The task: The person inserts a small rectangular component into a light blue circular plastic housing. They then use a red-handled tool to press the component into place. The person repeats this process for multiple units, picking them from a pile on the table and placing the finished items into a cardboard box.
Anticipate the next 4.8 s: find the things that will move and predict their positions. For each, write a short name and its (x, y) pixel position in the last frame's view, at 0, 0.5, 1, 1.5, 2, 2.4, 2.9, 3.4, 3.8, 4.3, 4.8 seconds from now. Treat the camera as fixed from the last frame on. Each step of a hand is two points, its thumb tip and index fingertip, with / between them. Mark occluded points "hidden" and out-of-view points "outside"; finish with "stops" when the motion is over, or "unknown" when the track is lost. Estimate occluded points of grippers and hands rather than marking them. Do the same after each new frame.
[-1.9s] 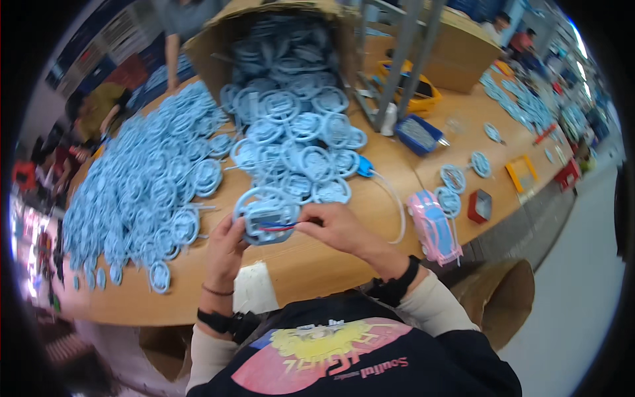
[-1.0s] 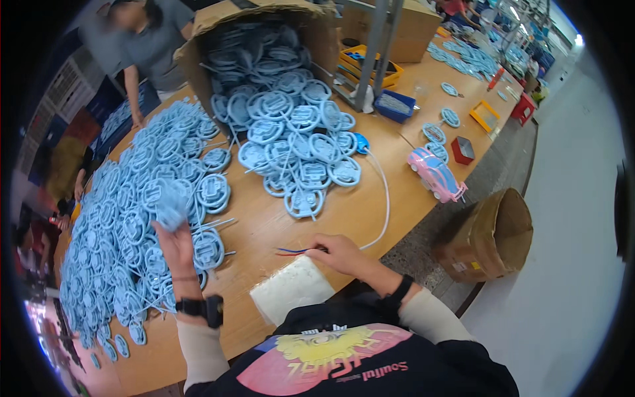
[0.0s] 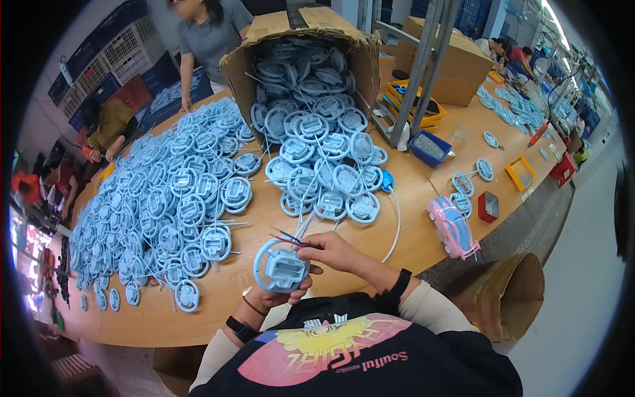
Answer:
white cable with red and blue probe wires: (298, 242) (298, 239) (325, 219) (319, 223) (303, 242) (317, 241) (319, 240) (328, 232) (308, 218) (311, 220) (313, 236)
light blue circular plastic housing: (281, 266) (292, 261) (289, 204) (300, 212) (289, 230) (194, 166) hidden hidden hidden hidden hidden
light blue circular plastic housing: hidden hidden hidden hidden hidden (303, 188) (291, 181) (270, 215) (284, 224) (285, 229) (297, 230)
left hand: (287, 261)/(315, 271) (270, 255)/(280, 254) (269, 204)/(277, 200) (277, 207)/(287, 204) (262, 225)/(281, 221) (184, 178)/(199, 172) (293, 189)/(291, 172) (274, 210)/(271, 197) (282, 225)/(281, 212) (273, 223)/(282, 221) (276, 225)/(284, 221)
right hand: (301, 255)/(295, 252) (304, 251)/(306, 252) (335, 223)/(341, 221) (333, 229)/(341, 225) (315, 248)/(320, 244) (325, 247)/(332, 245) (330, 246)/(336, 246) (328, 240)/(333, 239) (307, 229)/(308, 228) (324, 227)/(329, 222) (326, 240)/(334, 236)

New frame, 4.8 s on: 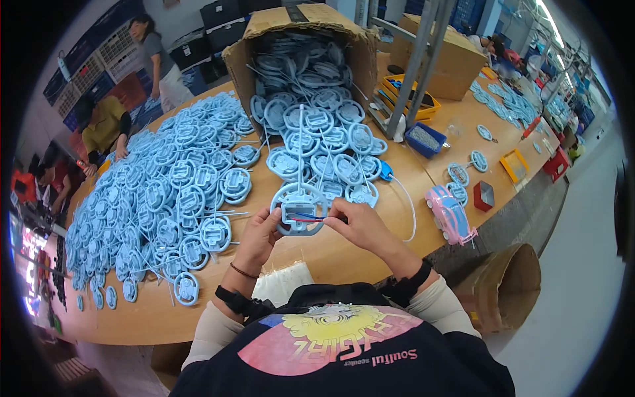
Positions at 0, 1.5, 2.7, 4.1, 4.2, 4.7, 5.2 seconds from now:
white cable with red and blue probe wires: (315, 219) (323, 225) (302, 225) (308, 214) (299, 219) (305, 211) (311, 215)
light blue circular plastic housing: hidden (293, 174) (289, 214) hidden hidden hidden hidden
light blue circular plastic housing: hidden hidden hidden (257, 181) (257, 200) (290, 207) (298, 207)
left hand: (277, 210)/(284, 205) (291, 179)/(281, 173) (267, 208)/(285, 205) (244, 170)/(248, 176) (240, 189)/(248, 192) (269, 206)/(274, 201) (276, 207)/(284, 202)
right hand: (327, 223)/(335, 218) (334, 230)/(340, 229) (315, 229)/(322, 228) (319, 220)/(326, 220) (313, 221)/(321, 221) (321, 215)/(329, 214) (322, 219)/(332, 218)

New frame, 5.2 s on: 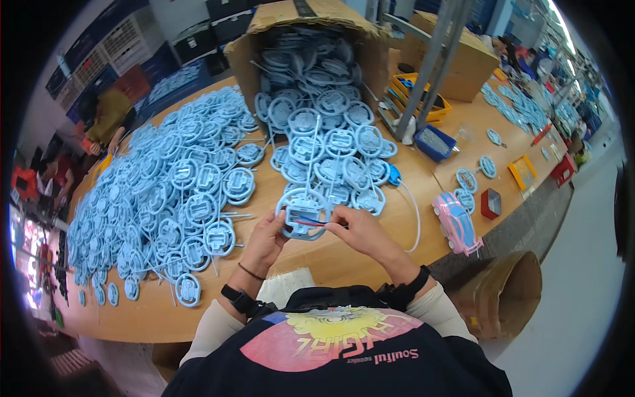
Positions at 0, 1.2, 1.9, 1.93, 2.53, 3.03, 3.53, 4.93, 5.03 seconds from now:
white cable with red and blue probe wires: (316, 223) (309, 231) (319, 232) (319, 233) (334, 227) (328, 226) (321, 231) (302, 228) (302, 229)
light blue circular plastic housing: (330, 170) (330, 170) (330, 170) (330, 170) (314, 167) (316, 215) (314, 224) hidden hidden
left hand: (280, 213)/(288, 208) (277, 218)/(296, 216) (219, 171)/(227, 164) (240, 171)/(246, 165) (304, 164)/(303, 167) (298, 216)/(304, 214) (289, 214)/(306, 212) (292, 225)/(299, 221) (291, 225)/(299, 221)
right hand: (327, 228)/(337, 226) (321, 235)/(329, 233) (330, 238)/(337, 237) (329, 238)/(336, 237) (345, 233)/(349, 233) (341, 230)/(346, 228) (334, 237)/(342, 234) (312, 236)/(318, 240) (311, 236)/(317, 240)

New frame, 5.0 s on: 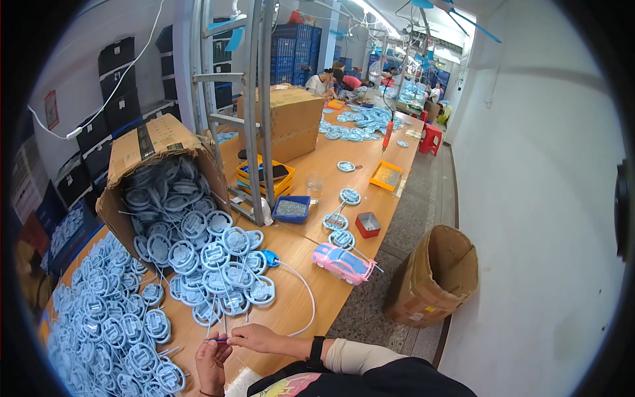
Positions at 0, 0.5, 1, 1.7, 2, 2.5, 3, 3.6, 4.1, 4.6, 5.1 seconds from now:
white cable with red and blue probe wires: (220, 339) (223, 342) (240, 325) (243, 321) (226, 332) (232, 342) (235, 348) (248, 333) (245, 318) (223, 329) (231, 339)
light blue circular plastic housing: hidden hidden (192, 281) (190, 287) (208, 328) (220, 337) (223, 344) hidden hidden hidden hidden
light blue circular plastic housing: hidden hidden hidden hidden (215, 283) (215, 283) (215, 283) (213, 282) (212, 306) (226, 352) (207, 344)
left hand: (211, 341)/(216, 335) (210, 340)/(217, 337) (197, 306)/(191, 299) (179, 284)/(176, 281) (191, 328)/(194, 322) (199, 339)/(209, 335) (204, 341)/(217, 337) (211, 281)/(202, 272) (210, 309)/(216, 308) (207, 343)/(220, 339) (197, 344)/(202, 338)
right hand: (230, 342)/(238, 342) (230, 342)/(241, 344) (250, 328)/(255, 328) (251, 323)/(258, 323) (236, 331)/(242, 326) (244, 342)/(251, 335) (247, 347)/(254, 342) (259, 334)/(266, 331) (255, 321)/(259, 321) (232, 332)/(235, 333) (241, 336)/(247, 332)

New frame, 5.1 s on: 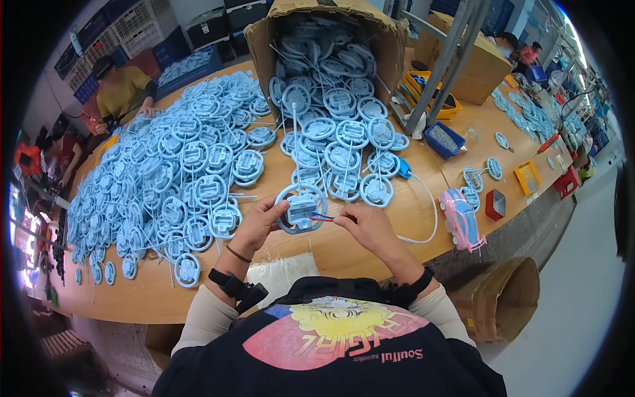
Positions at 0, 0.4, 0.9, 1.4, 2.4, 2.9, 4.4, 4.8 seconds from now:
light blue circular plastic housing: (301, 207) (314, 211) (312, 213) (228, 160) hidden hidden hidden hidden
light blue circular plastic housing: (341, 157) (341, 157) (341, 157) (341, 157) (281, 183) (313, 204) hidden hidden
light blue circular plastic housing: hidden (309, 178) (309, 178) (309, 178) (309, 178) (309, 178) (287, 221) (306, 212)
left hand: (284, 202)/(292, 199) (294, 205)/(302, 201) (288, 202)/(306, 205) (206, 164)/(225, 157) (259, 178)/(267, 182) (284, 197)/(295, 200) (283, 214)/(283, 212) (288, 207)/(296, 202)
right hand: (338, 221)/(345, 220) (335, 224)/(344, 225) (327, 229)/(337, 227) (337, 231)/(345, 232) (329, 219)/(338, 221) (334, 221)/(343, 220) (331, 230)/(340, 231) (328, 225)/(339, 225)

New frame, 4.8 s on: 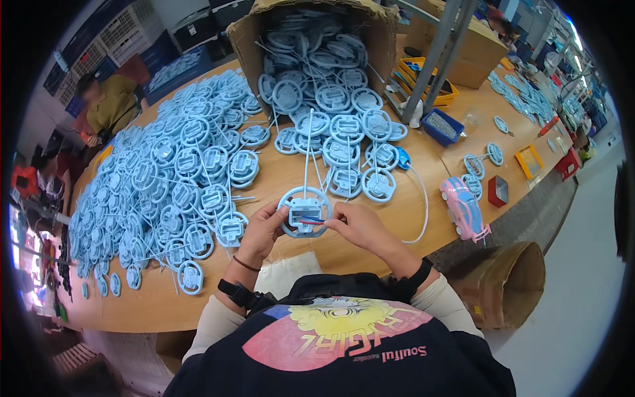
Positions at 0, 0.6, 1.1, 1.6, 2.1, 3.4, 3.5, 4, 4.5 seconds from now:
white cable with red and blue probe wires: (316, 221) (312, 226) (333, 216) (345, 211) (320, 206) (334, 223) (335, 223) (338, 217) (319, 211)
light blue circular plastic housing: (340, 151) (340, 151) (340, 151) (338, 151) (308, 194) hidden hidden hidden hidden
light blue circular plastic housing: (314, 123) (314, 123) (314, 123) (314, 123) (314, 123) (314, 123) (314, 123) (305, 115) (300, 198)
left hand: (285, 208)/(293, 202) (282, 203)/(303, 205) (222, 145)/(235, 139) (322, 154)/(322, 145) (291, 183)/(296, 184) (198, 142)/(210, 135) (254, 132)/(256, 128) (314, 137)/(306, 131) (285, 193)/(292, 192)
right hand: (328, 224)/(338, 223) (324, 230)/(335, 230) (344, 222)/(352, 224) (356, 218)/(362, 222) (333, 211)/(343, 212) (344, 227)/(353, 230) (345, 227)/(353, 230) (347, 221)/(355, 225) (331, 214)/(341, 215)

